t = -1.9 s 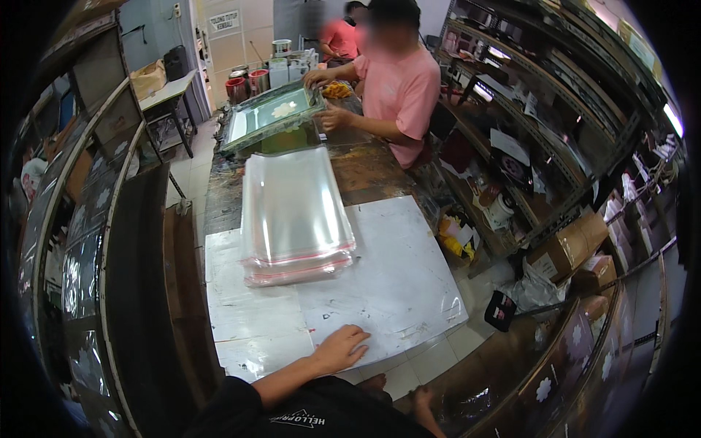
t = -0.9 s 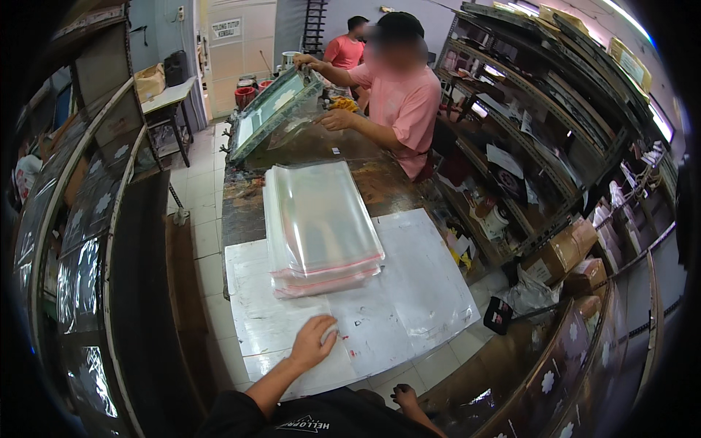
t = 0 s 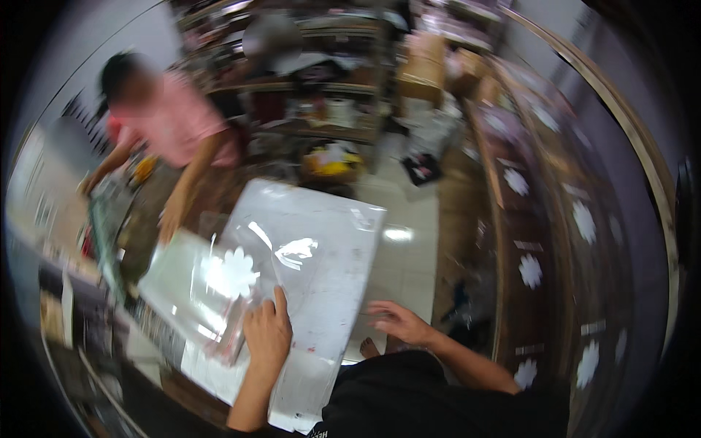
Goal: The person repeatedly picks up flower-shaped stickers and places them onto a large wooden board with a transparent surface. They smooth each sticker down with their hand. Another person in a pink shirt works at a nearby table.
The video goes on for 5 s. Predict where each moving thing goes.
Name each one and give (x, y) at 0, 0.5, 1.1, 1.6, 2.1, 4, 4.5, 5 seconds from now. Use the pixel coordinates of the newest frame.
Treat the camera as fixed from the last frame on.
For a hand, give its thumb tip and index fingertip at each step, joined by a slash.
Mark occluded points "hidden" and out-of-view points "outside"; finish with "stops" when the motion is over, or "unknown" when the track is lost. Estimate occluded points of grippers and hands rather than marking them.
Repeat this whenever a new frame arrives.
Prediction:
clear plastic sheet with white flower print: (232, 274) (448, 262) (505, 254) (584, 277) (577, 282) hidden hidden hidden
left hand: (277, 312)/(275, 288) (429, 329)/(440, 294) (398, 373)/(396, 359) (398, 376)/(395, 367) (388, 381)/(387, 373) (310, 342)/(300, 331) (286, 361)/(271, 353) (282, 360)/(270, 352)
right hand: (379, 324)/(369, 308) (449, 299)/(449, 284) (553, 277)/(558, 263) (585, 320)/(592, 315) (586, 323)/(593, 321) (404, 321)/(403, 317) (412, 313)/(409, 313) (409, 331)/(408, 327)

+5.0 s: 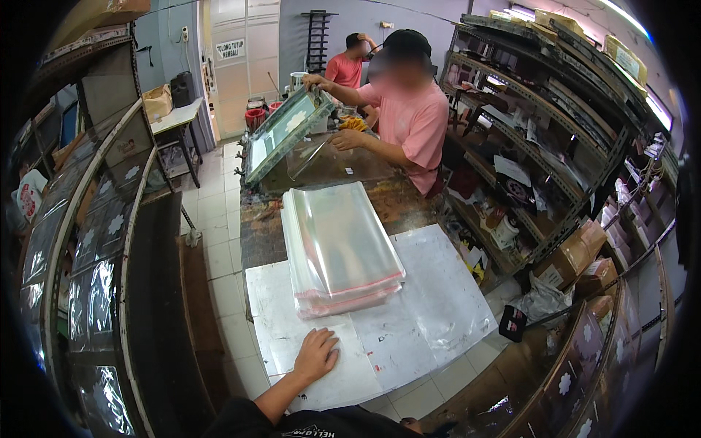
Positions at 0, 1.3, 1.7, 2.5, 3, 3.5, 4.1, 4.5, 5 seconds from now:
clear plastic sheet with white flower print: (312, 153) (400, 320) (454, 389) outside outside outside outside stops
left hand: (336, 352)/(336, 340) (419, 380)/(436, 375) outside (414, 381)/(425, 371) (423, 406)/(435, 398) (412, 403)/(422, 395) (411, 404)/(420, 396) (408, 402)/(417, 393) (393, 380)/(400, 369)
right hand: (403, 417)/(404, 414) (433, 402)/(447, 380) (463, 430)/(466, 422) outside outside outside outside outside (480, 423)/(488, 420)

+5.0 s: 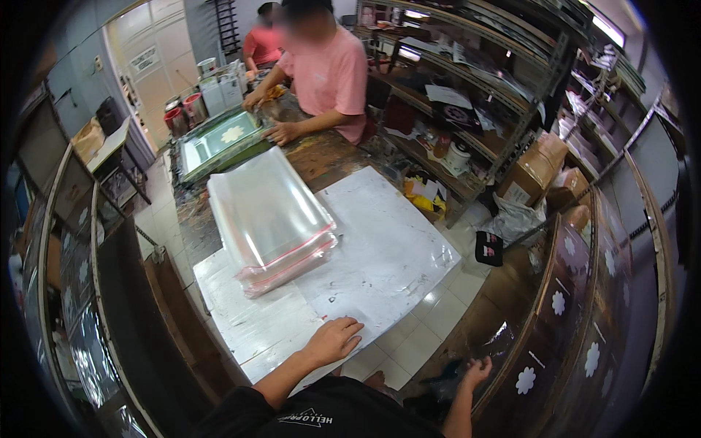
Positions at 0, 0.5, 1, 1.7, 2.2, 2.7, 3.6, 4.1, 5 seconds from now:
clear plastic sheet with white flower print: hidden (233, 135) (233, 135) (260, 168) (335, 247) (409, 380) outside outside hidden
left hand: (358, 340)/(362, 326) (292, 307)/(292, 294) (294, 308)/(293, 295) (240, 197)/(239, 171) (321, 300)/(339, 285) outside/(409, 423) (286, 418)/(289, 411) (288, 417)/(286, 412) (301, 424)/(303, 418)
right hand: (478, 362)/(486, 357) (396, 369)/(400, 365) (397, 380)/(400, 378) (399, 380)/(402, 378) (380, 367)/(378, 353) (419, 419)/(427, 406) outside outside outside

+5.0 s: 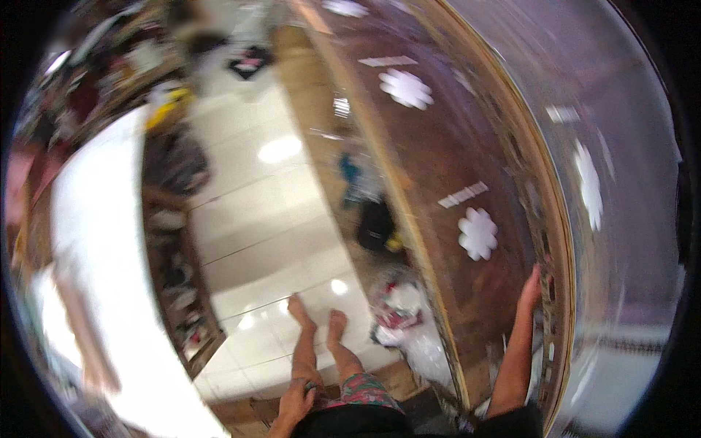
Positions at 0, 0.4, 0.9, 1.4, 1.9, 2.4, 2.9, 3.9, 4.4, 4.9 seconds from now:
clear plastic sheet with white flower print: hidden hidden hidden hidden hidden hidden hidden (123, 369) (351, 279) (461, 238)
left hand: (314, 390)/(308, 381) (278, 396)/(265, 377) (163, 389)/(155, 380) (167, 384)/(160, 377) (168, 383)/(161, 378) (142, 395)/(133, 388) unknown
right hand: (537, 261)/(543, 253) (336, 292)/(329, 280) (309, 310)/(314, 302) (306, 338)/(312, 327) (296, 313)/(299, 304) (298, 313)/(301, 304) (302, 309)/(305, 301) (263, 358)/(256, 335) (456, 262)/(462, 232) (497, 291)/(490, 285)

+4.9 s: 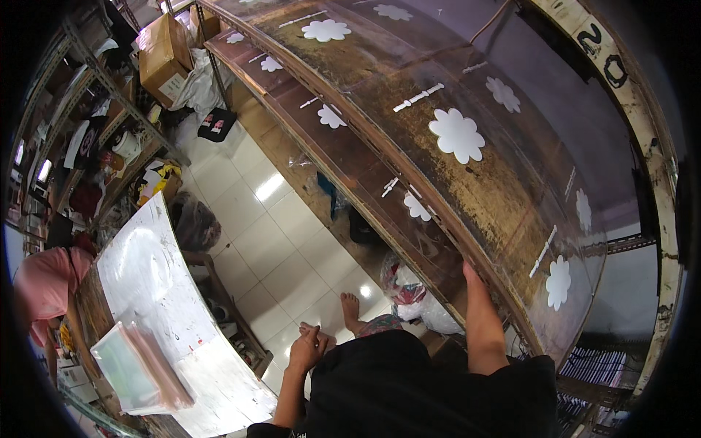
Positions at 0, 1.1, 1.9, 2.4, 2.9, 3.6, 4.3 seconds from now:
clear plastic sheet with white flower print: hidden hidden hidden hidden hidden (103, 418) (104, 386)
left hand: (325, 340)/(317, 329) (310, 343)/(305, 339) (230, 381)/(217, 376) (232, 406)/(218, 406) (233, 405)/(219, 404) (227, 412)/(217, 410) (128, 400)/(113, 399)
right hand: (471, 238)/(465, 235) (469, 245)/(471, 245) (352, 304)/(354, 298) (311, 312)/(312, 305) (326, 316)/(324, 309) (320, 315)/(318, 310) (317, 323)/(320, 318)

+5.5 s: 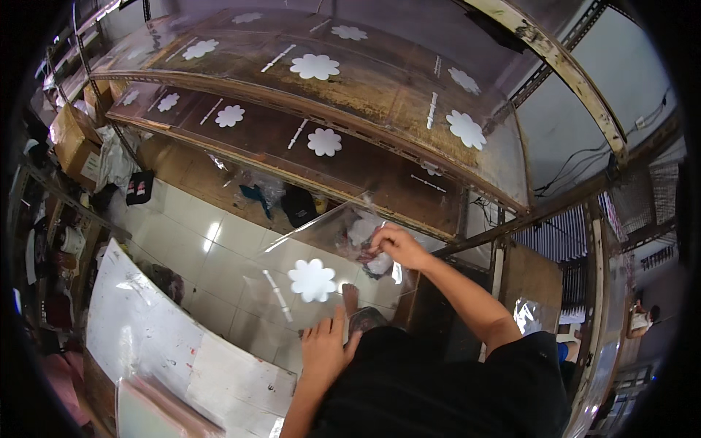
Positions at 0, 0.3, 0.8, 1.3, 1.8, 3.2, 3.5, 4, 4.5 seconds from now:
clear plastic sheet with white flower print: (312, 280) (391, 238) (445, 188) (451, 168) (451, 168) hidden (447, 176) stops
left hand: (358, 334)/(339, 306) (354, 326)/(339, 308) (358, 349)/(347, 342) (357, 347)/(347, 344) (358, 343)/(347, 338) (304, 390)/(300, 374) (333, 381)/(329, 365) (364, 365)/(360, 350) (373, 364)/(367, 350)
right hand: (383, 244)/(373, 246) (441, 200)/(436, 199) (463, 141)/(459, 141) (458, 125)/(455, 125) (455, 124)/(453, 123) (427, 246)/(418, 204) (631, 226)/(634, 213) (607, 259)/(611, 256) (619, 239)/(616, 228)

